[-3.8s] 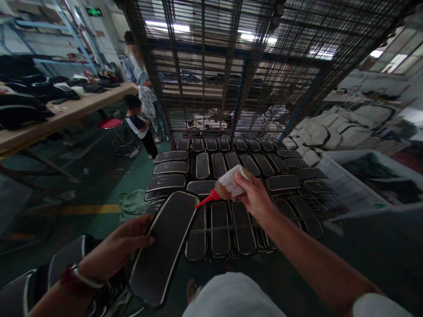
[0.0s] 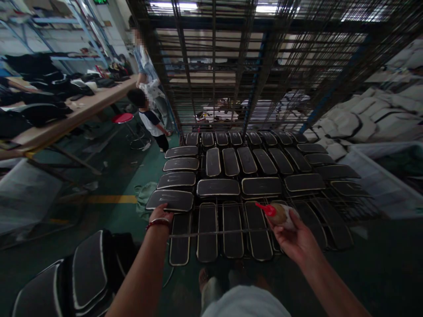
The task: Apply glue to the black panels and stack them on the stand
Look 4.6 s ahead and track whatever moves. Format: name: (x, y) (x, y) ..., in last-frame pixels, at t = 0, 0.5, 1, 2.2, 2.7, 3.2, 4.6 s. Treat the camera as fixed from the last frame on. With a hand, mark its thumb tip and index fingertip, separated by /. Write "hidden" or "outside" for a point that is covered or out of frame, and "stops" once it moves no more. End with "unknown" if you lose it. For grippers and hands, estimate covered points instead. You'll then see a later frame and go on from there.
glue bottle with red nozzle: (282, 216) (282, 220) (286, 221) (245, 226) (290, 213) (286, 240) (275, 241)
right hand: (284, 212)/(279, 209) (285, 216)/(279, 212) (289, 217)/(282, 213) (254, 217)/(245, 217) (295, 211)/(286, 205) (293, 240)/(284, 230) (280, 238)/(273, 230)

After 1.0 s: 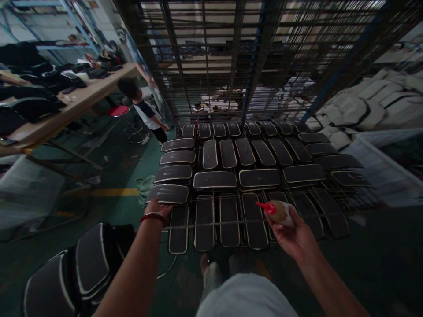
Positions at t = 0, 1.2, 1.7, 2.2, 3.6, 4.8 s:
glue bottle with red nozzle: (281, 213) (238, 219) (285, 206) (280, 232) (269, 233) (214, 246)
left hand: (161, 191)/(164, 192) (243, 240)/(248, 237) (160, 225)/(163, 225) (147, 196)/(151, 197) (146, 191)/(151, 191) (231, 254)/(212, 234)
right hand: (284, 209)/(277, 205) (247, 210)/(238, 211) (290, 204)/(281, 197) (286, 232)/(278, 222) (274, 230)/(267, 222) (228, 229)/(205, 255)

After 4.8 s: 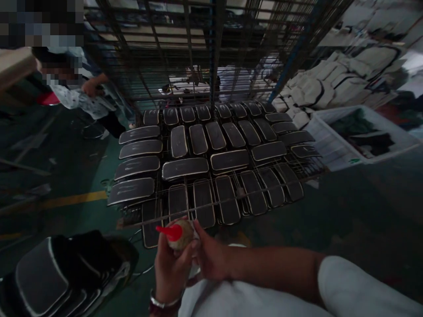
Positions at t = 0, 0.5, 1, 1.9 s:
glue bottle with red nozzle: (180, 236) (193, 216) (239, 188) (244, 185)
left hand: (194, 240)/(177, 225) (198, 214)/(191, 210) (246, 194)/(238, 180) (239, 195)/(227, 176)
right hand: (196, 216)/(173, 246) (207, 235)/(207, 205) (240, 198)/(237, 181) (254, 195)/(254, 183)

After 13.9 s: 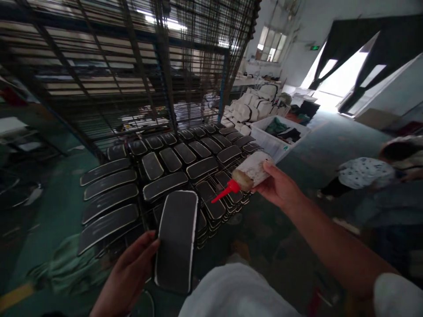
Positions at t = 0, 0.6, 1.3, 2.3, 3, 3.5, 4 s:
glue bottle with red nozzle: (249, 173) (230, 184) (243, 176) (214, 193) (211, 196) (209, 199) (201, 205)
black panel with white edging: (176, 240) (218, 213) (233, 205) (223, 223) (220, 226) (218, 229) (212, 240)
left hand: (168, 240)/(162, 231) (215, 203)/(207, 205) (177, 214)/(175, 238) outside outside unknown
right hand: (262, 162)/(256, 160) (237, 172)/(227, 178) (248, 167)/(241, 169) (215, 183)/(210, 185) unknown

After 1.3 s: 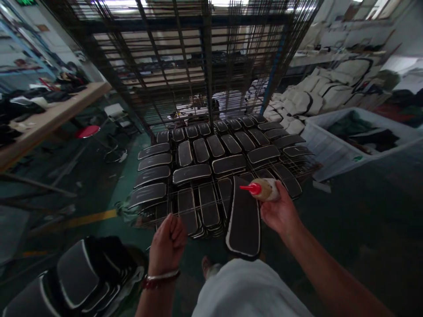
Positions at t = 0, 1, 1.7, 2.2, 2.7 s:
glue bottle with red nozzle: (264, 189) (226, 198) (222, 201) (219, 203) (209, 208)
black panel with white edging: (244, 218) (228, 232) (225, 234) (222, 236) (210, 247)
left hand: (177, 213)/(173, 234) outside outside outside (153, 292)/(158, 285)
right hand: (274, 181)/(264, 180) (230, 188)/(223, 189) unknown

